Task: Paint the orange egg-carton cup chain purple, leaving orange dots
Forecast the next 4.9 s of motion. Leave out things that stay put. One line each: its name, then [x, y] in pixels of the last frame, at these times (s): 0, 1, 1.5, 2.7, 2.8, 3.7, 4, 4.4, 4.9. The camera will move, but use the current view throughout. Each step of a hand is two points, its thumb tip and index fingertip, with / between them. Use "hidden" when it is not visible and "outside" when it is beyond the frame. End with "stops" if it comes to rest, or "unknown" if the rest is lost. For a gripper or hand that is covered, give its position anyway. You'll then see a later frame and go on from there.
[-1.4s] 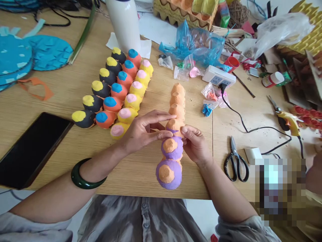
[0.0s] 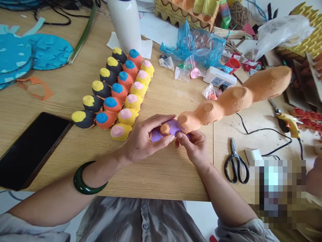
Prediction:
orange and purple egg-carton cup chain: [199, 117] [195, 120] [192, 115] [182, 111] [187, 111] [193, 112] [192, 112] [190, 112] [185, 111]
left hand: [176, 136]/[178, 118] [169, 130]/[177, 116] [171, 125]/[178, 128] [174, 128]/[174, 133] unknown
right hand: [175, 132]/[177, 139] [173, 135]/[176, 143] [175, 135]/[179, 141] [184, 127]/[185, 135] [184, 127]/[188, 135] [184, 124]/[184, 135] [182, 126]/[182, 137] [182, 124]/[182, 136] [178, 128]/[176, 130]

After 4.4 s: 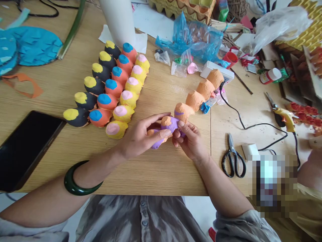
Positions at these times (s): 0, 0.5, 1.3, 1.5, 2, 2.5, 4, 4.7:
orange and purple egg-carton cup chain: [187, 108] [181, 107] [174, 110] stops
small lump of purple clay: [182, 134] [178, 131] [182, 129] [176, 134] [176, 127] [173, 128] [183, 124] [185, 124]
left hand: [174, 130]/[174, 114] [171, 122]/[168, 114] [172, 132]/[176, 123] [174, 134]/[174, 133] [172, 131]/[172, 125] [170, 129]/[175, 124] [167, 126]/[173, 126] [164, 121]/[169, 120]
right hand: [179, 120]/[179, 132] [175, 124]/[173, 126] [183, 119]/[172, 113] [178, 123]/[164, 119] [180, 121]/[171, 128] [176, 123]/[171, 132] [187, 114]/[172, 113] [188, 115]/[172, 114]

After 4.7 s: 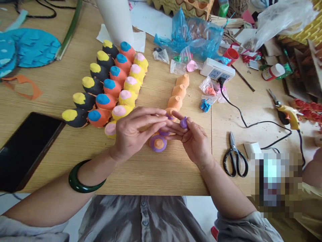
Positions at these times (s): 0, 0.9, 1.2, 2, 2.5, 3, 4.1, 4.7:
orange and purple egg-carton cup chain: [173, 109] [173, 109] [173, 111] [173, 117] [173, 118] [176, 114] [177, 118] [171, 122]
small lump of purple clay: [184, 123] [189, 126] hidden hidden hidden [184, 128] [183, 131] [181, 135]
left hand: [162, 120]/[167, 119] [159, 116]/[164, 109] [164, 118]/[161, 106] [173, 122]/[172, 106] [174, 124]/[174, 112] [174, 122]/[168, 97] [174, 123]/[178, 109] [176, 124]/[175, 123]
right hand: [186, 113]/[171, 113] [175, 117]/[174, 126] [183, 111]/[180, 119] [177, 126]/[170, 123] [177, 128]/[168, 124] [184, 114]/[177, 121] [171, 129]/[173, 129] [160, 137]/[172, 132]

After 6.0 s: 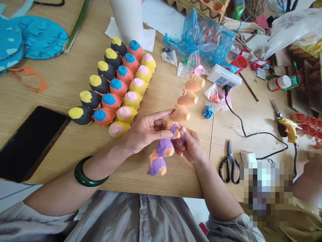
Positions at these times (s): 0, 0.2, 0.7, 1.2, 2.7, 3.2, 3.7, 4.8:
orange and purple egg-carton cup chain: [177, 122] [177, 123] [178, 122] [181, 126] [171, 134] [176, 126] [178, 125] [164, 119]
small lump of purple clay: [183, 140] [183, 140] [184, 140] hidden [182, 146] [184, 140] [186, 139] [182, 126]
left hand: [176, 134]/[176, 110] [176, 135]/[178, 109] [176, 137]/[179, 109] [178, 138]/[181, 121] [174, 135]/[168, 138] [173, 126]/[174, 130] [175, 136]/[181, 122] [167, 124]/[167, 110]
right hand: [181, 125]/[178, 139] [183, 123]/[179, 139] [182, 125]/[178, 137] [180, 132]/[178, 135] [166, 141]/[169, 140] [179, 129]/[181, 139] [180, 127]/[185, 138] [182, 126]/[179, 121]

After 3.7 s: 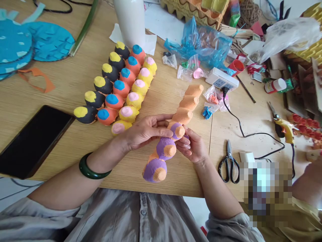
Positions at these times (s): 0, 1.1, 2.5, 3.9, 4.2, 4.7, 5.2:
orange and purple egg-carton cup chain: [179, 124] [165, 119] stops
small lump of purple clay: [186, 137] [182, 125] [177, 133] [178, 134] [178, 133] [179, 133] [178, 137]
left hand: [175, 134]/[181, 121] [168, 124]/[167, 110] [177, 133]/[179, 130] [179, 135]/[180, 129] [178, 135]/[176, 137] stops
right hand: [180, 126]/[185, 137] [182, 125]/[179, 121] [181, 127]/[176, 135] stops

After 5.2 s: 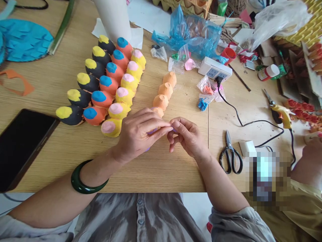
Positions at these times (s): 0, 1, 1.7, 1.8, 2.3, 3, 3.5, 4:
orange and purple egg-carton cup chain: [157, 110] [157, 110] [157, 117] [158, 118] [173, 113] [165, 119] [165, 121] [168, 123]
small lump of purple clay: [173, 130] [181, 133] [180, 120] [180, 118] [182, 124] [181, 125] [179, 129] hidden
left hand: [172, 126]/[172, 130] [175, 126]/[169, 133] [160, 114]/[157, 104] [160, 115]/[159, 104] [171, 118]/[169, 114] [169, 120]/[171, 115] [169, 122]/[167, 118] [175, 123]/[173, 123]
right hand: [173, 119]/[170, 129] [166, 130]/[166, 131] [172, 115]/[172, 118] [175, 114]/[174, 117] [181, 115]/[180, 119] [169, 122]/[169, 124] [165, 129]/[166, 129] [174, 121]/[171, 130]

